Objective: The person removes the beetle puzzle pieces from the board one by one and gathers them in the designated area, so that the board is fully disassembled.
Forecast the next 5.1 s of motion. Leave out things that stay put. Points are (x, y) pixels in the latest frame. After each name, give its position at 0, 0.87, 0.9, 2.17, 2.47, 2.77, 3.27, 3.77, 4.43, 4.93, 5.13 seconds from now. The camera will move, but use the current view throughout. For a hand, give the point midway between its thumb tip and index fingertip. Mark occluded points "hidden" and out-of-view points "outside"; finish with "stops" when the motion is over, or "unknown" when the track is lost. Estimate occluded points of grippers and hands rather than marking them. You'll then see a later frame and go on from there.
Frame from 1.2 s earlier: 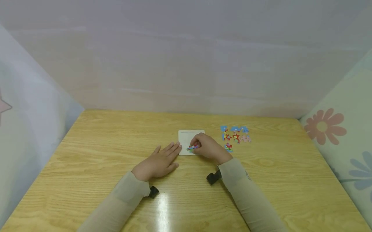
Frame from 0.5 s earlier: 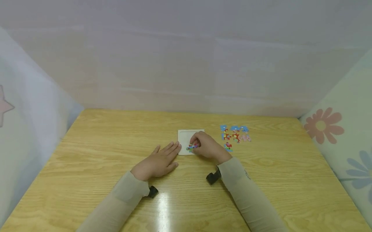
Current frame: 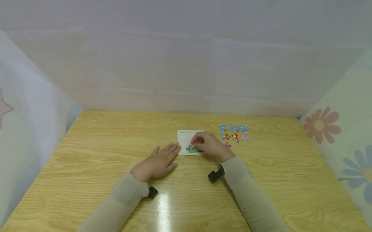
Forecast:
green-edged multicolored puzzle piece: (191, 148) (196, 144) (198, 144) (239, 144) (239, 147) stops
right hand: (188, 145) (194, 140) (195, 140) (235, 140) (236, 142) (235, 143) (234, 143) (227, 139) (208, 143) (200, 148) (198, 148)

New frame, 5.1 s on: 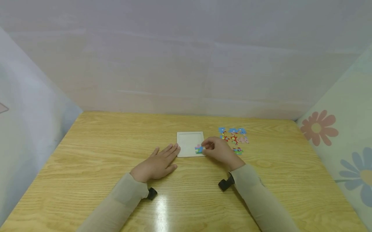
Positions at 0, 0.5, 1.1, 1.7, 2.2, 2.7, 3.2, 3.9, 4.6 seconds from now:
blue, pink and green corner puzzle piece: (199, 150) (199, 149) (199, 149) (200, 150) (209, 143) (224, 140) (238, 142) (248, 149) (247, 150)
right hand: (197, 149) (196, 150) (197, 149) (198, 147) (207, 141) (222, 138) (237, 140) (245, 146) (244, 147)

